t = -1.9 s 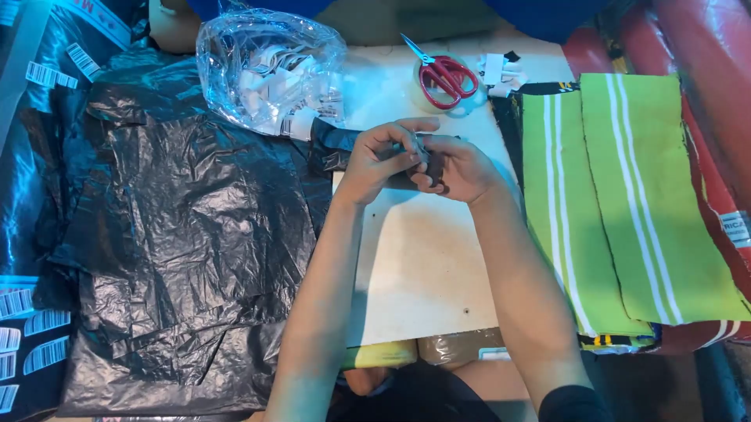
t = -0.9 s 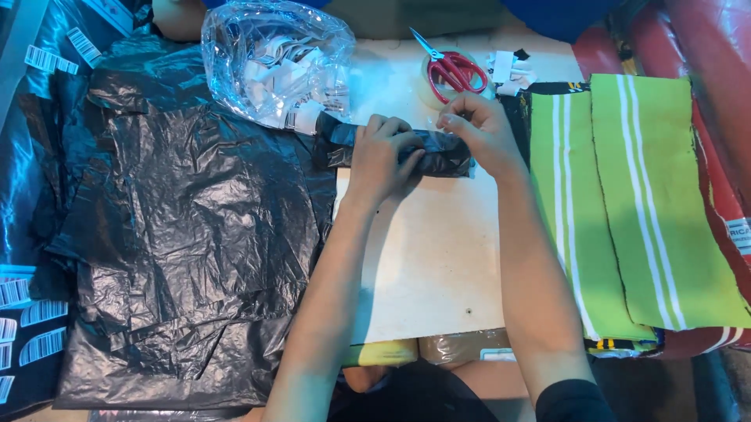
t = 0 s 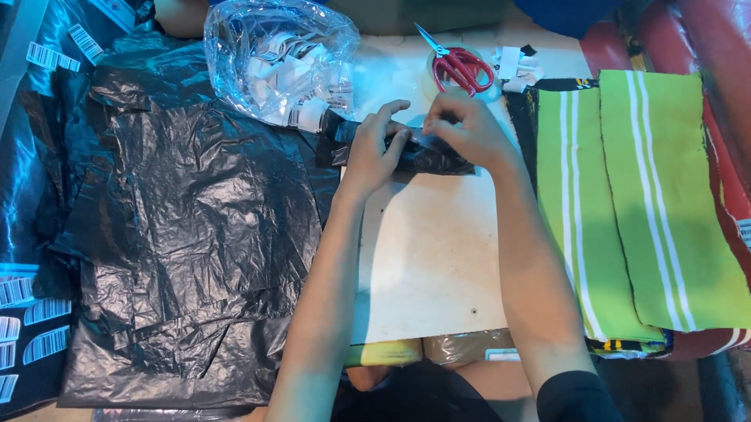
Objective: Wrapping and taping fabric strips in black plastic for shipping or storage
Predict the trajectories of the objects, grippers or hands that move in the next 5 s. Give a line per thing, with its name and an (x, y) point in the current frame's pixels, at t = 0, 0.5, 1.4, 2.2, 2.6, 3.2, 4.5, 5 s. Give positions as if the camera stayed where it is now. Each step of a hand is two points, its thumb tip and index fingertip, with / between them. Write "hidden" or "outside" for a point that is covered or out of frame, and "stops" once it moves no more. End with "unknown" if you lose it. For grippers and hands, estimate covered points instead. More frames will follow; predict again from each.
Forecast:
piece of clear tape: (422, 136) (409, 137) (413, 145) (415, 145) (413, 155) (438, 123) (417, 143) (414, 152)
left hand: (404, 130)/(408, 101) (394, 124)/(394, 93) (408, 151)/(400, 95) (407, 145)/(400, 98) (397, 132)/(397, 98) (413, 149)/(409, 103) (408, 153)/(409, 103) (410, 158)/(412, 134)
right hand: (428, 121)/(427, 129) (421, 134)/(418, 143) (421, 137)/(419, 138) (422, 142)/(422, 139) (422, 155)/(422, 156) (453, 106)/(447, 116) (413, 141)/(421, 150) (415, 149)/(437, 109)

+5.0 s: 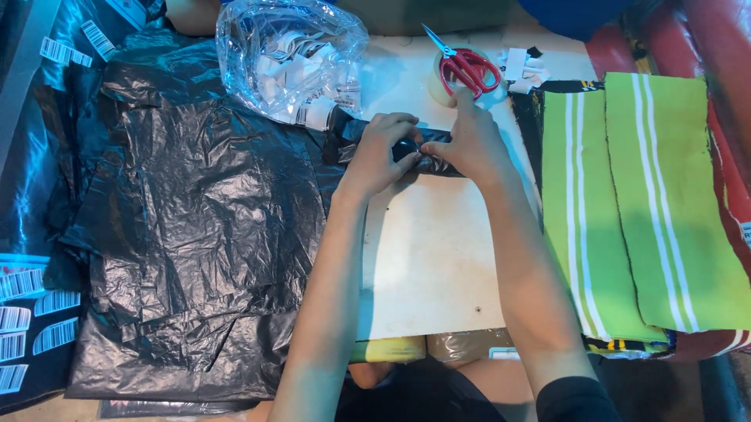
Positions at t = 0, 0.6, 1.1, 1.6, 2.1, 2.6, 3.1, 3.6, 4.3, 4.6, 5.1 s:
black plastic-wrapped package: (406, 149) (409, 149) (410, 149) (409, 148) (411, 149) (413, 165) (414, 105) (421, 110) (421, 124) (423, 132) (428, 146)
left hand: (418, 156)/(420, 133) (418, 148)/(415, 147) (420, 153)/(417, 145) (415, 161)/(412, 146) (412, 151)/(410, 145) (417, 160)/(411, 149) (422, 106)/(395, 98) (373, 106)/(363, 101) (369, 141)/(381, 91) (381, 145)/(391, 104) (414, 120)/(403, 121)
right hand: (424, 147)/(446, 108) (434, 137)/(444, 131) (436, 158)/(441, 132) (431, 162)/(442, 134) (453, 136)/(446, 129) (504, 92)/(498, 90) (423, 140)/(430, 105) (475, 106)/(468, 98) (462, 123)/(459, 85) (462, 134)/(457, 95) (457, 120)/(466, 92)

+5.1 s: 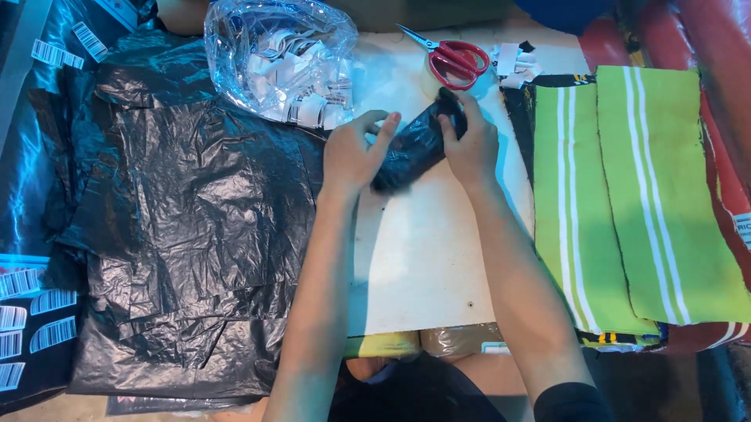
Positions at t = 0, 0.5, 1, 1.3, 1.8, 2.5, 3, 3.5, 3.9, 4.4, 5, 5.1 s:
black plastic-wrapped package: (415, 143) (406, 178) (407, 178) (405, 180) (409, 179) (409, 184) stops
left hand: (398, 117)/(390, 119) (395, 129)/(391, 122) (392, 132)/(387, 125) (395, 136)/(389, 127) (395, 131)/(389, 126) (402, 124)/(403, 120) (410, 121)/(409, 124) (410, 120)/(407, 132) (414, 130)/(408, 130) (414, 133)/(410, 127) (414, 132)/(406, 123) (413, 131)/(406, 122)
right hand: (445, 116)/(453, 88) (436, 119)/(433, 102) (402, 214)/(430, 105) (403, 230)/(414, 121) (396, 200)/(428, 107) (421, 123)/(422, 118) (424, 122)/(415, 119) (446, 115)/(442, 99) (432, 122)/(438, 105) (435, 113)/(439, 106) (439, 118)/(426, 115) (438, 119)/(425, 116)

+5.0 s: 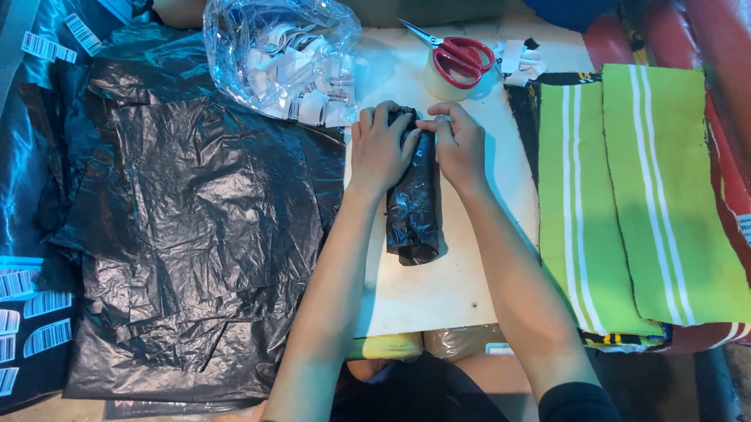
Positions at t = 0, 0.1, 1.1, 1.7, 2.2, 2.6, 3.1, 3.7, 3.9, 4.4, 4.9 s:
black plastic-wrapped package: (412, 186) (412, 187) (412, 188) (413, 189) (409, 185) (414, 180) (413, 180) (420, 172) stops
left hand: (417, 129)/(409, 121) (416, 129)/(409, 119) (407, 123)/(403, 95) (400, 119)/(398, 91) (400, 121)/(402, 114) (396, 121)/(399, 109) (388, 114)/(391, 111) (399, 115)/(390, 105) (402, 114)/(394, 103) (391, 113)/(395, 102) (390, 116)/(401, 107)
right hand: (444, 116)/(430, 113) (443, 116)/(429, 114) (425, 133)/(414, 124) (415, 121)/(417, 114) (415, 105)/(417, 104) (412, 108)/(411, 90) (419, 117)/(409, 103) (424, 106)/(426, 92) (427, 106)/(427, 95) (426, 104)/(425, 92) (425, 108)/(420, 97)

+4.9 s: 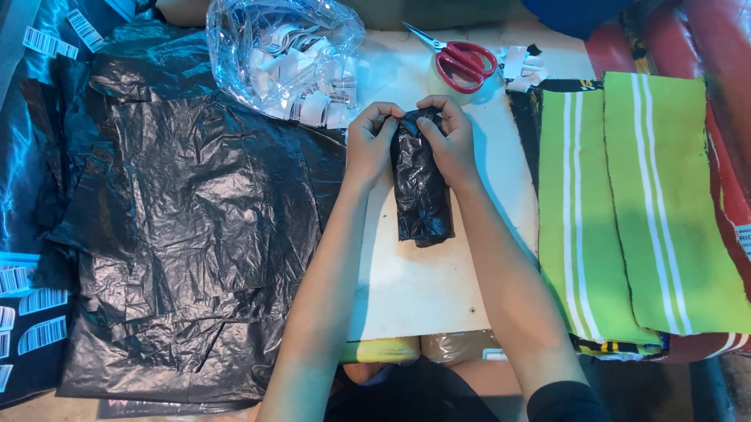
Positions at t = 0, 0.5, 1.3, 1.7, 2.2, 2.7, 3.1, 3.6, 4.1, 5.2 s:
black plastic-wrapped package: (420, 177) (423, 181) (429, 184) (427, 175) (401, 166) (401, 181) (402, 178) (385, 169) (395, 177) (394, 174)
left hand: (391, 119)/(403, 110) (408, 125)/(408, 115) (411, 129)/(421, 124) (430, 131)/(426, 127) (425, 140)/(419, 128) (419, 152)/(420, 153) (411, 142)/(394, 111) (399, 123)/(389, 98) (408, 131)/(397, 108) (401, 138)/(404, 123)
right hand: (427, 111)/(422, 100) (443, 106)/(429, 106) (444, 116)/(430, 109) (450, 106)/(439, 98) (438, 115)/(426, 100) (435, 124)/(431, 118) (437, 124)/(434, 111) (417, 118)/(422, 108) (418, 135)/(419, 121) (418, 126)/(424, 116)

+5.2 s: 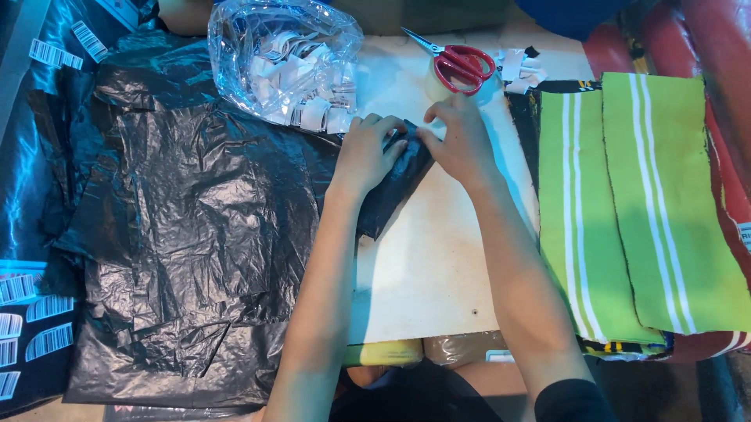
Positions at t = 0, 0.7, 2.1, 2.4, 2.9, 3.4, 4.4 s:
roll of clear tape: (456, 77) (458, 75) (429, 99) (425, 94) (413, 77) (410, 75) (428, 72)
red-handled scissors: (454, 61) (476, 75) hidden hidden hidden hidden (463, 136)
left hand: (401, 143)/(404, 127) (417, 116)/(418, 93) (433, 144)/(417, 61) (437, 139)/(391, 45) (434, 128)/(382, 44) (429, 128)/(376, 42) (423, 110)/(377, 37)
right hand: (418, 130)/(424, 120) (451, 96)/(467, 79) (446, 118)/(437, 118) (441, 117)/(449, 123) (438, 105)/(433, 99) (435, 100)/(430, 95) (447, 99)/(450, 95)

